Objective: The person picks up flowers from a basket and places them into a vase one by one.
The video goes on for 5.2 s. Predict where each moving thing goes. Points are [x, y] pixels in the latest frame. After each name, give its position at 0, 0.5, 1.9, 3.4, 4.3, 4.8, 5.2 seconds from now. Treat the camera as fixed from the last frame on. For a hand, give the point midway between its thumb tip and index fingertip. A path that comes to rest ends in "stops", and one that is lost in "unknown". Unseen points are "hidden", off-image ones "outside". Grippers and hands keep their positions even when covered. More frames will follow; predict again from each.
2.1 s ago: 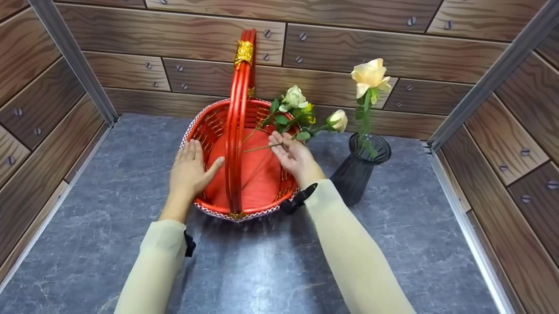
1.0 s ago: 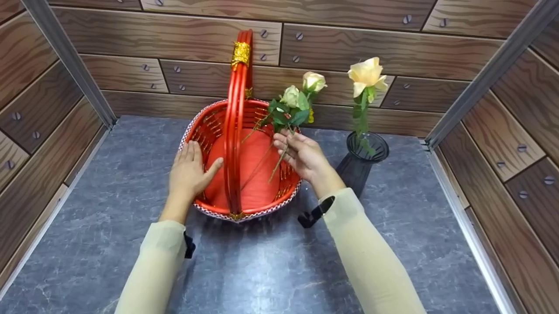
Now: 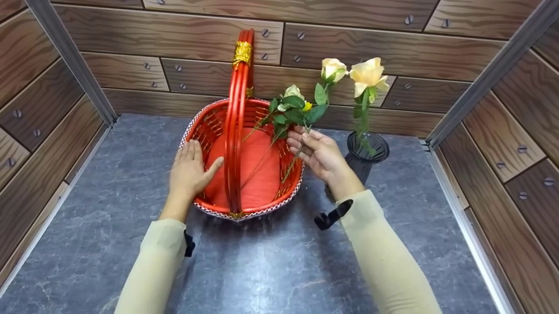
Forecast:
small peach rose: [316, 108] [319, 106] [360, 91] [424, 84] [417, 91] [407, 97] [398, 101]
right hand: [307, 136] [310, 135] [345, 121] [404, 110] [396, 116] [388, 124] [382, 130]

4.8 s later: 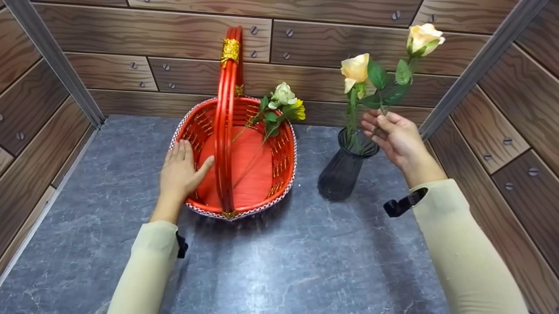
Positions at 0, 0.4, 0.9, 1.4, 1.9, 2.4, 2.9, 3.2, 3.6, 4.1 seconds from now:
small peach rose: [396, 92] [387, 96] [381, 100] [385, 104] [373, 107] stops
right hand: [377, 120] [372, 125] [368, 130] [375, 133] [382, 130] [366, 130] [325, 135] [306, 138] [296, 144] [287, 146]

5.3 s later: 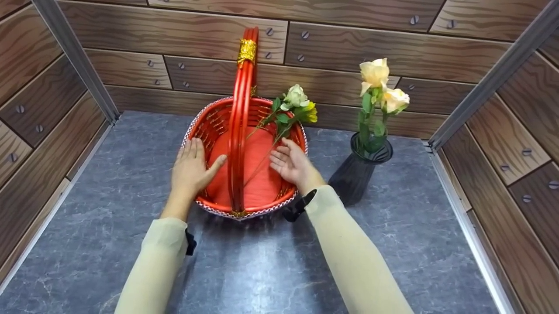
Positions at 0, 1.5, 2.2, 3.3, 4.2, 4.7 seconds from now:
yellow sunflower: [286, 129] [286, 129] [288, 130] [291, 131] [294, 126] [303, 118]
right hand: [288, 149] [283, 147] [282, 145] [284, 144] [291, 139] [296, 135]

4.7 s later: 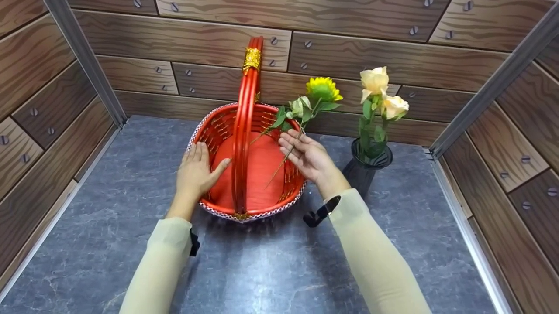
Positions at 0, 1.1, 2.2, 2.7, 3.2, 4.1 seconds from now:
yellow sunflower: [305, 123] [321, 105] [382, 93] [421, 89] [438, 91] [427, 96]
right hand: [299, 140] [313, 129] [365, 119] [401, 110] [419, 108] [404, 124]

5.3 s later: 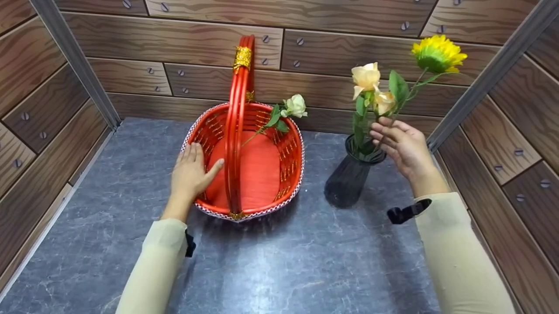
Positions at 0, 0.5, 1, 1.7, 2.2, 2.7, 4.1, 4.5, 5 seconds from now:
yellow sunflower: [409, 98] [406, 101] [400, 114] [402, 123] [400, 129] stops
right hand: [385, 129] [385, 132] [391, 137] [393, 142] [376, 143] [330, 143] [278, 140] [276, 141] [268, 145]

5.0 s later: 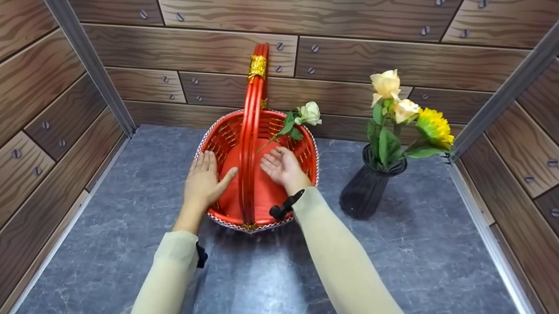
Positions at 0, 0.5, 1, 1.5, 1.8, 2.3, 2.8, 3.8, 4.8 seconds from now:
white rose: [286, 130] [286, 130] [286, 130] [286, 130] [286, 135] [288, 138] [288, 140] [304, 126] [328, 119]
right hand: [281, 154] [283, 151] [282, 149] [279, 148] [276, 144] [282, 143] [283, 144] [299, 133] [319, 134]

